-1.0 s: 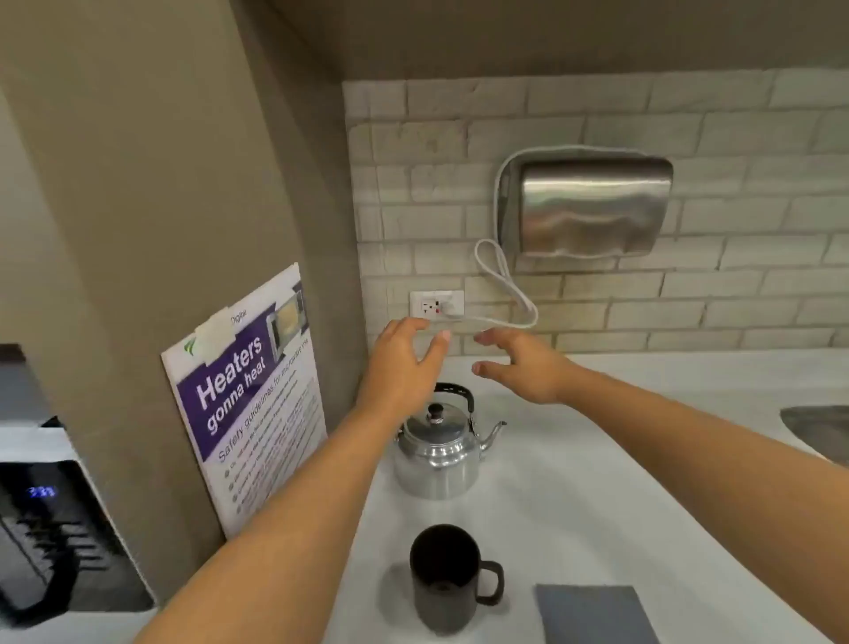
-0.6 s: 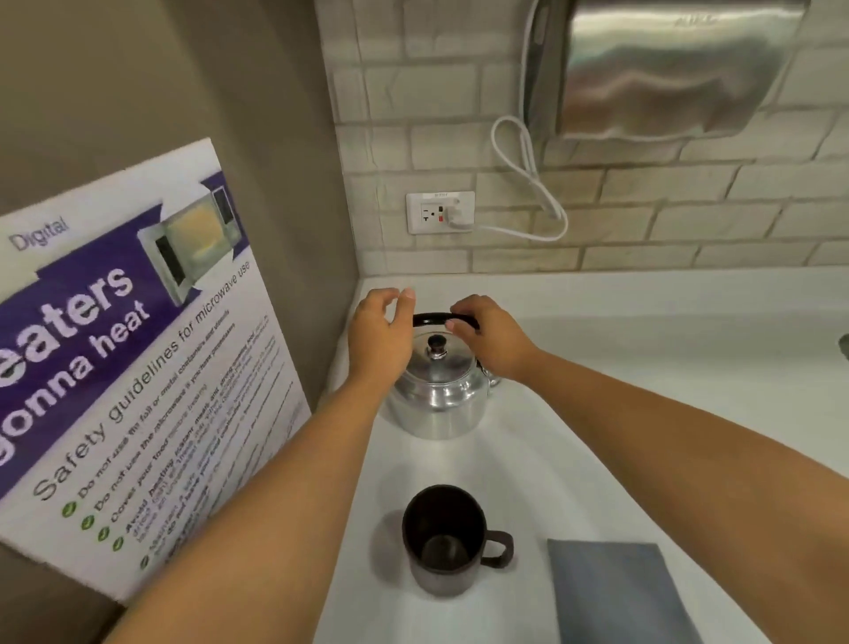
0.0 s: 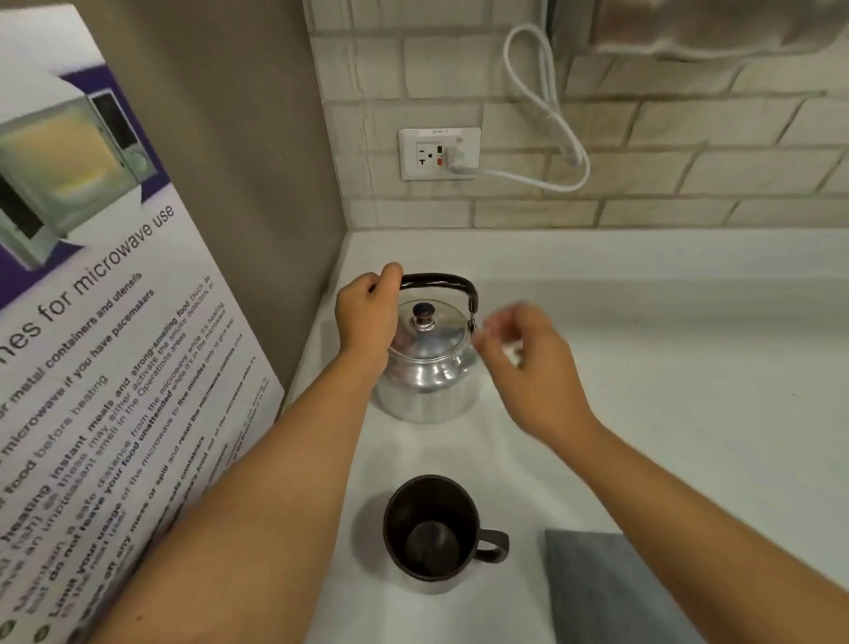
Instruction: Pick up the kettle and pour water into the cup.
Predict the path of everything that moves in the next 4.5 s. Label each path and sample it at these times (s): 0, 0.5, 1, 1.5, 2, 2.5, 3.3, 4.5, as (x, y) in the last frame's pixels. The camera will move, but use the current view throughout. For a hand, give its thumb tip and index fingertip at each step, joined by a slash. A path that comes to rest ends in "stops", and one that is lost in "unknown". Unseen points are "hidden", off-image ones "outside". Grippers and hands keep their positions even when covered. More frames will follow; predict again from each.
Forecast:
silver kettle with black handle: (427, 359) (419, 369) (408, 434) (433, 450) (441, 438) (438, 434) (426, 429) (427, 430)
dark brown mug: (432, 532) (446, 531) (553, 457) stops
left hand: (397, 269)/(385, 302) (381, 236)/(365, 273) (363, 260)/(346, 305) (438, 273)/(413, 321) (490, 266)/(458, 303) (498, 269)/(465, 299) (507, 249)/(471, 281) (402, 254)/(381, 274)
right hand: (476, 334)/(482, 335) (472, 494)/(510, 542) (611, 418)/(613, 466) (613, 414)/(618, 471) (612, 414)/(618, 469) (611, 413)/(615, 469) (611, 413)/(613, 469) (600, 409)/(605, 440)

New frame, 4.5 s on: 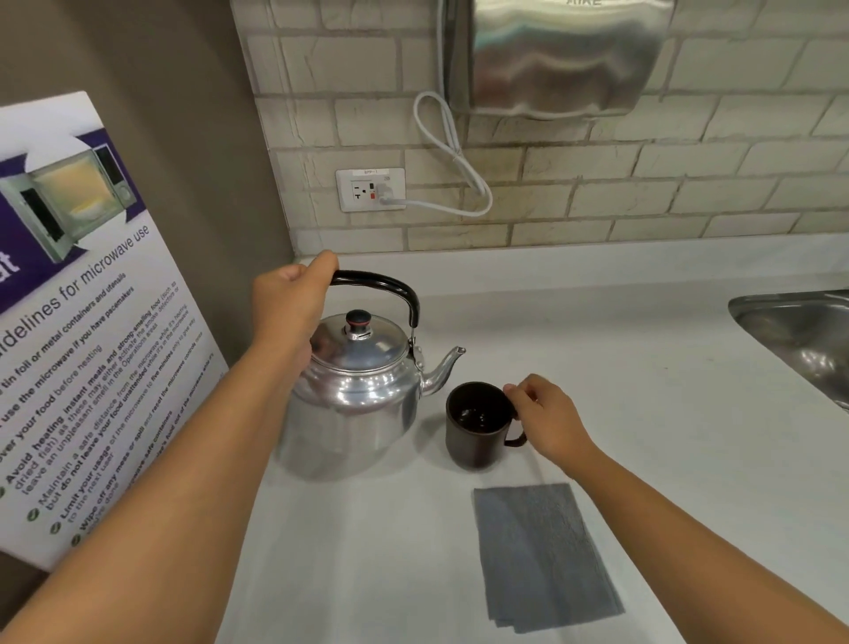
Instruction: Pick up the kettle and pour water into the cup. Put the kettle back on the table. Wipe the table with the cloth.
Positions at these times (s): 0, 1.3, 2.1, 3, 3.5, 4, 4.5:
silver kettle with black handle: (356, 388) (374, 365) (376, 371) (374, 364) stops
gray folded cloth: (544, 554) (544, 554) (544, 554) (530, 551) (542, 406) (428, 579) (387, 488)
left hand: (334, 262)/(318, 279) (328, 289)/(334, 284) (339, 300)/(341, 311) (414, 474)/(400, 447) (417, 491)/(399, 453) (334, 493)/(337, 466) (332, 503)/(334, 469)
right hand: (508, 382)/(514, 408) (390, 288)/(394, 284) (400, 303)/(393, 306) (535, 559)/(528, 508) (537, 426)/(526, 389) (412, 642)/(391, 556) (359, 524)/(357, 467)

